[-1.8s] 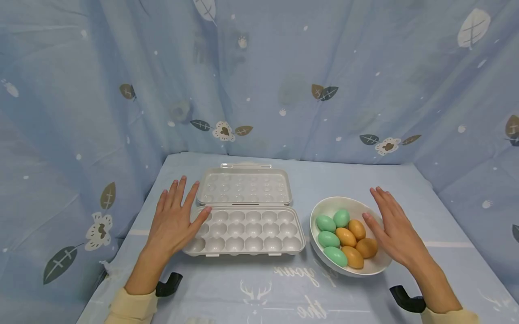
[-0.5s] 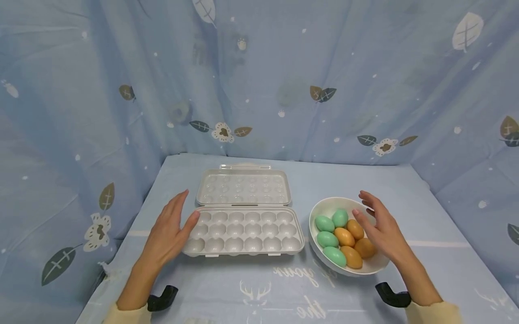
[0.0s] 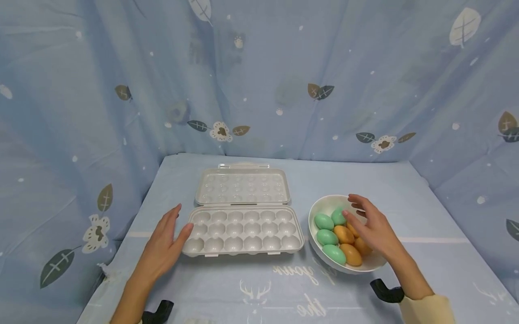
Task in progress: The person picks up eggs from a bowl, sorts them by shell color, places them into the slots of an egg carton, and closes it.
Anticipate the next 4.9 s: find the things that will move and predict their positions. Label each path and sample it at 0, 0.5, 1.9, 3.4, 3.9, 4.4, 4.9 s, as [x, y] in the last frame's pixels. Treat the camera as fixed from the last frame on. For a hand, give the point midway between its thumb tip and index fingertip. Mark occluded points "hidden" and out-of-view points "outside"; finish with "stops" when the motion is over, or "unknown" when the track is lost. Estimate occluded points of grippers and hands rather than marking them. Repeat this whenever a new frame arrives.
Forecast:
green egg: [324, 221] [324, 221] [319, 221] [324, 216] [320, 208] [304, 204] [279, 198]
left hand: [183, 215] [189, 233] [191, 245] unknown
right hand: [344, 206] [335, 209] [313, 219] [319, 215] [316, 208] [299, 203] [274, 199]

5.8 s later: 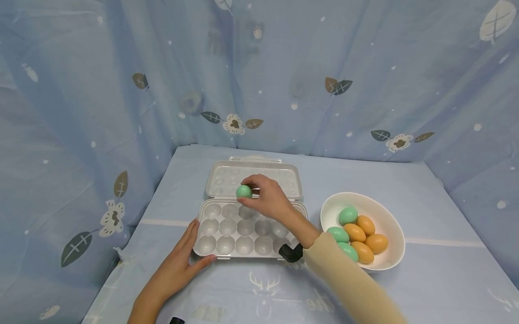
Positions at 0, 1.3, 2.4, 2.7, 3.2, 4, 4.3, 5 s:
green egg: [244, 193] [214, 208] stops
right hand: [238, 194] [208, 207] [213, 197] [226, 189] [247, 185] [290, 189] [305, 193] [327, 210]

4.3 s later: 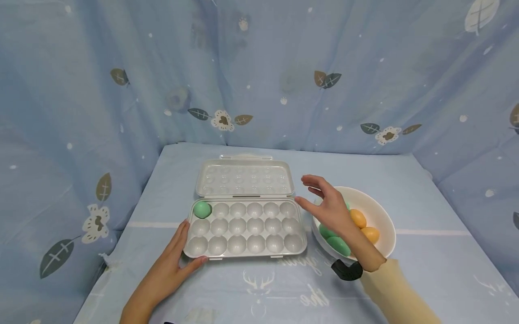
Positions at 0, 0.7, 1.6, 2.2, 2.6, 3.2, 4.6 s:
green egg: [327, 231] [327, 231] [328, 229] [323, 226] [322, 226] [321, 214] [275, 199]
right hand: [297, 189] [319, 205] [327, 226] [318, 227] [317, 226] [317, 214] [269, 201]

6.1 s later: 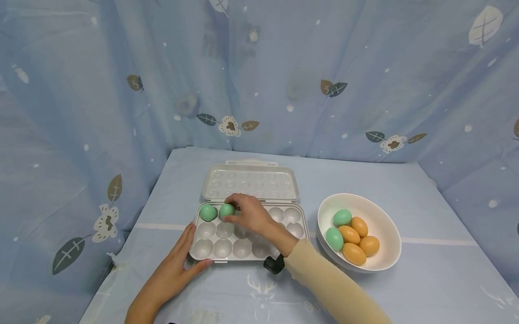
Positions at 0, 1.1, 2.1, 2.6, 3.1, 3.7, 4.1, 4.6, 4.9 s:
green egg: [342, 218] [342, 218] [342, 218] [342, 218] [342, 218] [342, 216] [335, 219] [327, 222] [327, 223]
right hand: [221, 213] [228, 205] [274, 193] [309, 194] [330, 201] [338, 212] [333, 217] [324, 223] [321, 226]

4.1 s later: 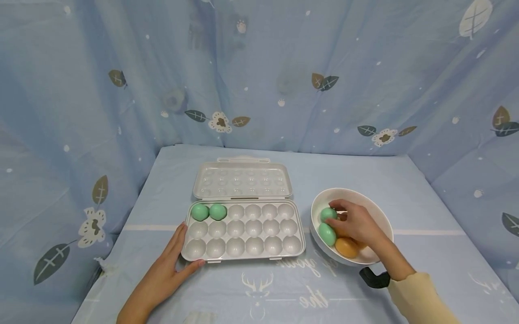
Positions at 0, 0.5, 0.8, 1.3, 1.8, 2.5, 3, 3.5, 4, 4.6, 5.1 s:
green egg: [328, 215] [321, 218] [320, 219] [320, 219] [325, 207] [304, 198] [276, 195] [251, 201] [238, 207] [236, 210] [236, 211]
right hand: [326, 213] [318, 219] [315, 222] [314, 221] [319, 207] [299, 198] [271, 196] [245, 203] [231, 207] stops

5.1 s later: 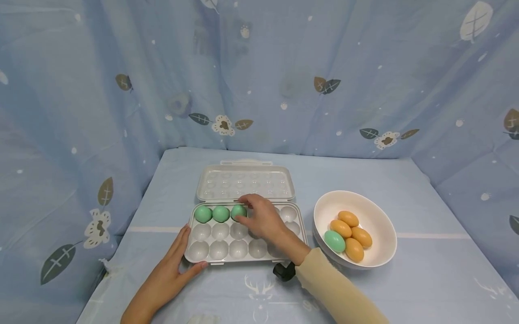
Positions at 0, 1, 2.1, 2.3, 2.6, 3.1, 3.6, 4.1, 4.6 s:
green egg: [334, 241] [334, 241] [334, 241] [334, 241] [334, 240] [332, 238] [326, 232] [324, 220] [315, 206]
right hand: [234, 210] [272, 204] [325, 218] [329, 223] [332, 231] [328, 239] [320, 233] [319, 222] [311, 207]

